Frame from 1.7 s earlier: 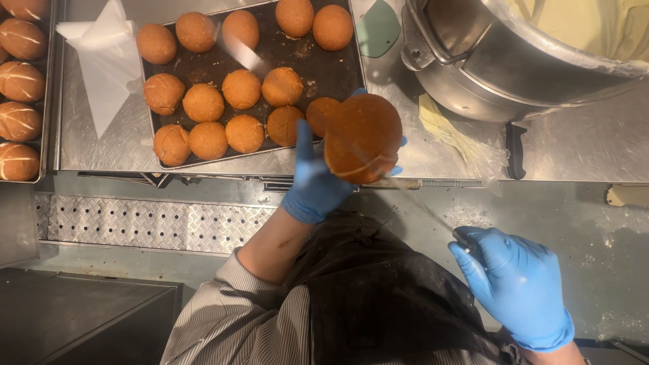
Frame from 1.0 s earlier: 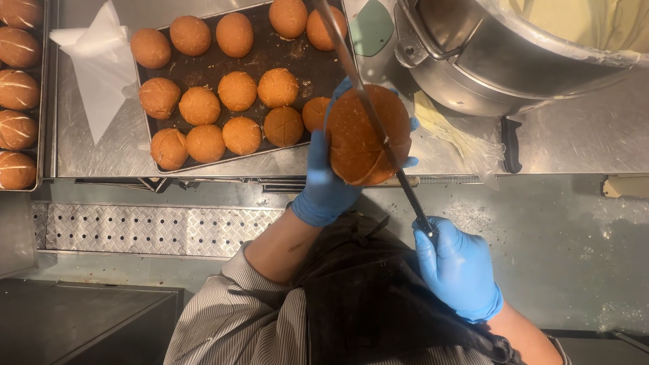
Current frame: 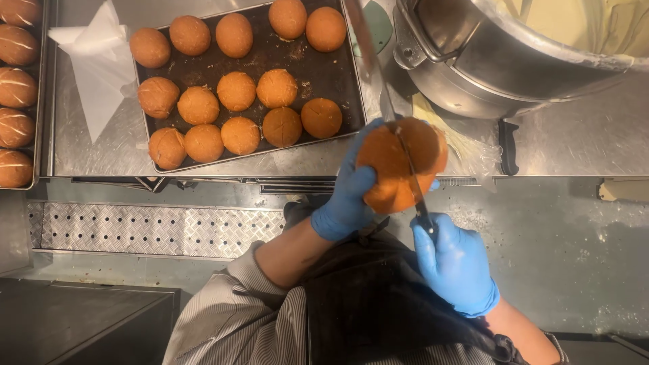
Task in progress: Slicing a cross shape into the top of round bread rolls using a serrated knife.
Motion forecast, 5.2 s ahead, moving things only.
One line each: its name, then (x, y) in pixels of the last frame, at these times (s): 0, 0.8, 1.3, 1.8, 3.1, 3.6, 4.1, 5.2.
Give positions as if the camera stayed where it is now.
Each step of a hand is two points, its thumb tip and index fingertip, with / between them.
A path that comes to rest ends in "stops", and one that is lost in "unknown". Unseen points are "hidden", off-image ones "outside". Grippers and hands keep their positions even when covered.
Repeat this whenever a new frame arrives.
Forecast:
long serrated knife: (388, 114) (357, 106) (348, 104) (340, 84) (357, 59) (353, 62) (369, 71) (410, 113)
round bread roll: (402, 164) (384, 149) (381, 140) (316, 89) (325, 72) stops
round bread roll: (149, 47) (149, 47) (149, 47) (149, 47) (193, 44) (203, 37) (300, 17) (449, 161)
left hand: (365, 172)/(381, 123) (339, 146)/(374, 107) (336, 136)/(367, 95) (298, 73)/(297, 61) (210, 54)/(182, 43) (211, 56)/(214, 53) (239, 47)/(306, 24) (412, 186)/(434, 117)
right hand: (416, 230)/(423, 223) (401, 224)/(407, 218) (408, 207)/(418, 200) (370, 169)/(377, 162) (368, 132)/(377, 131) (362, 146)/(371, 145) (393, 192)/(399, 182) (437, 243)/(444, 235)

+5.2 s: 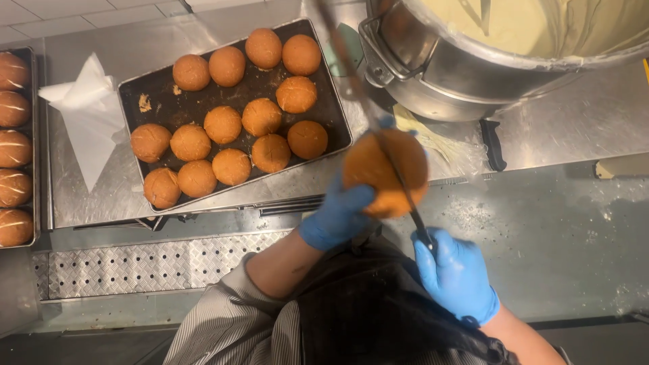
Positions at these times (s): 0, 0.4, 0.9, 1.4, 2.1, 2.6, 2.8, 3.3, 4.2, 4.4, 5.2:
long serrated knife: (373, 124) (368, 122) (358, 123) (335, 143) (358, 135) (362, 134) (343, 136) (343, 131) (366, 156) (366, 131) (359, 133)
round bread roll: (385, 172) (387, 171) (373, 153) (345, 171) (350, 167) (362, 177) (329, 155) (344, 167) (329, 163) (333, 169) (343, 172)
left hand: (366, 196)/(388, 128) (365, 189)/(387, 151) (366, 185)/(355, 133) (307, 141)/(365, 126) (313, 154)/(363, 115) (327, 168)/(370, 129) (300, 145)/(351, 108) (314, 159)/(360, 116) (306, 147)/(348, 123) (305, 146)/(347, 119) (319, 162)/(367, 118)
right hand: (416, 245)/(422, 236) (409, 239)/(412, 233) (412, 231)/(418, 225) (418, 244)/(426, 233) (418, 249)/(422, 244) (417, 242)/(422, 236) (414, 249)/(421, 244) (404, 240)/(412, 236) (419, 247)/(423, 236) (409, 243)/(411, 233) (406, 251)/(411, 245)

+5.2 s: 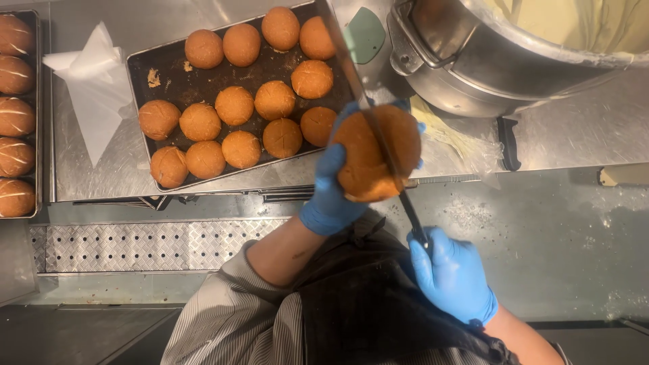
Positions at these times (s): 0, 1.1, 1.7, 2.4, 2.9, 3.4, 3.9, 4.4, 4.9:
long serrated knife: (372, 122) (338, 117) (256, 96) (270, 100) (285, 89) (327, 86) (377, 102) (366, 123) (359, 121)
round bread roll: (376, 152) (341, 129) (234, 94) (179, 70) (140, 68) stops
round bread roll: (204, 49) (204, 49) (204, 49) (204, 49) (224, 40) outside (374, 105) (386, 144) (395, 174)
left hand: (336, 146)/(385, 105) (299, 123)/(347, 92) (242, 122)/(247, 95) (177, 68)/(179, 62) (231, 53)/(235, 59) (160, 39)/(214, 27) (333, 129)/(397, 94) (343, 158)/(397, 110) (349, 185)/(384, 125)
right hand: (412, 244)/(418, 239) (399, 234)/(405, 228) (316, 191)/(322, 189) (299, 173)/(308, 168) (293, 171)/(304, 168) (329, 191)/(337, 187) (406, 239)/(410, 228) (414, 260)/(420, 252) (408, 246)/(415, 241)

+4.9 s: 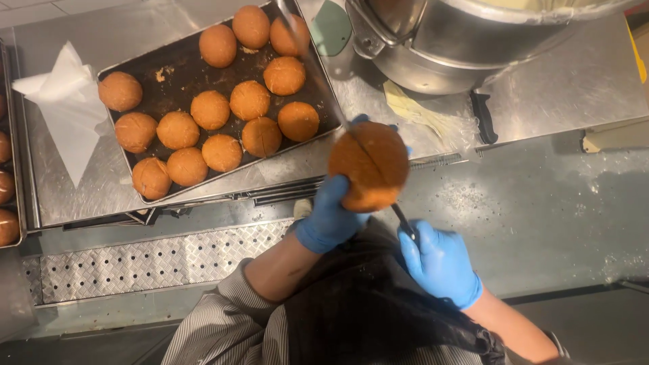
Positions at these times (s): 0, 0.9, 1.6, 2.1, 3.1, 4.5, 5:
long serrated knife: (343, 120) (324, 136) (358, 125) (360, 127) (330, 122) (350, 123) (346, 119)
round bread roll: (368, 166) (366, 174) (356, 164) (370, 174) (364, 180) (370, 165) (362, 156)
left hand: (333, 181)/(364, 121) (347, 173)/(370, 151) (324, 160)/(360, 115) (335, 167)/(366, 124) (315, 177)/(357, 125) (319, 152)/(366, 118) (316, 147)/(362, 115)
right hand: (402, 235)/(408, 230) (414, 235)/(421, 225) (415, 239)/(420, 235) (414, 236)/(421, 231) (407, 243)/(406, 241) (399, 230)/(405, 224) (399, 226)/(405, 221)

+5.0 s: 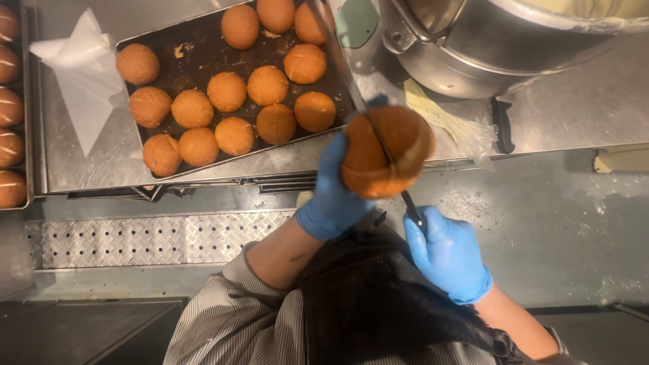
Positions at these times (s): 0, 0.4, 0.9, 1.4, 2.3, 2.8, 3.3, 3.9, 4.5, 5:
long serrated knife: (364, 114) (345, 110) (269, 95) (215, 88) (333, 71) (361, 82) (373, 78) (374, 103) (377, 100) (363, 98)
round bread roll: (386, 151) (373, 148) (292, 120) (207, 77) (172, 50) stops
round bread roll: (240, 26) (240, 26) (240, 26) (240, 26) (271, 48) (237, 41) (361, 116) (379, 124) (400, 158) (393, 158)
left hand: (338, 139)/(385, 110) (322, 129)/(374, 100) (265, 130)/(281, 99) (182, 78)/(198, 71) (257, 29)/(258, 39) (190, 12)/(243, 17) (304, 80)/(380, 56) (347, 127)/(396, 87) (371, 148)/(413, 92) (370, 176)/(380, 120)
right hand: (408, 225)/(416, 222) (399, 223)/(407, 220) (346, 191)/(353, 184) (278, 171)/(289, 165) (330, 165)/(340, 169) (353, 180)/(360, 175) (395, 222)/(397, 206) (421, 244)/(426, 238) (409, 228)/(417, 222) (417, 237)/(414, 234)

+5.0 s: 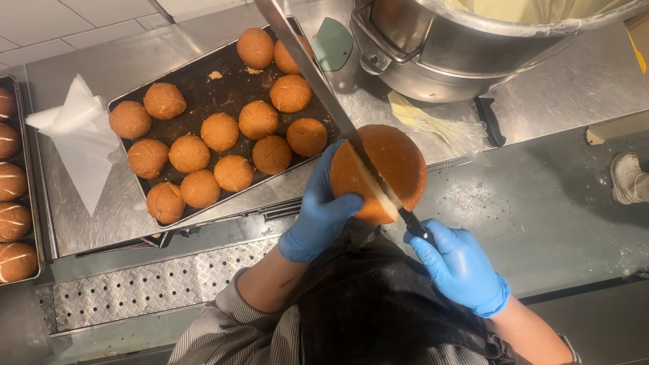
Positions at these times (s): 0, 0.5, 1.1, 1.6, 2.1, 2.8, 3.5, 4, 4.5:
long serrated knife: (342, 122) (371, 126) (364, 132) (366, 125) (349, 123) (399, 125) (360, 129) (352, 135) (305, 111)
round bread roll: (378, 173) (370, 166) (373, 168) (386, 176) (373, 165) (343, 147) (366, 158) (356, 153) (324, 143)
left hand: (357, 197)/(359, 142) (315, 142)/(374, 129) (334, 157)/(376, 128) (339, 158)/(384, 141) (328, 152)/(373, 125) (293, 132)/(341, 104) (324, 150)/(357, 113) (317, 147)/(351, 112) (269, 133)/(315, 103)
right hand: (415, 244)/(412, 241) (424, 243)/(429, 234) (422, 253)/(428, 248) (412, 238)/(421, 235) (406, 235)/(415, 230) (436, 241)/(441, 234) (408, 244)/(414, 238) (408, 249)/(412, 243) (367, 221)/(375, 216)

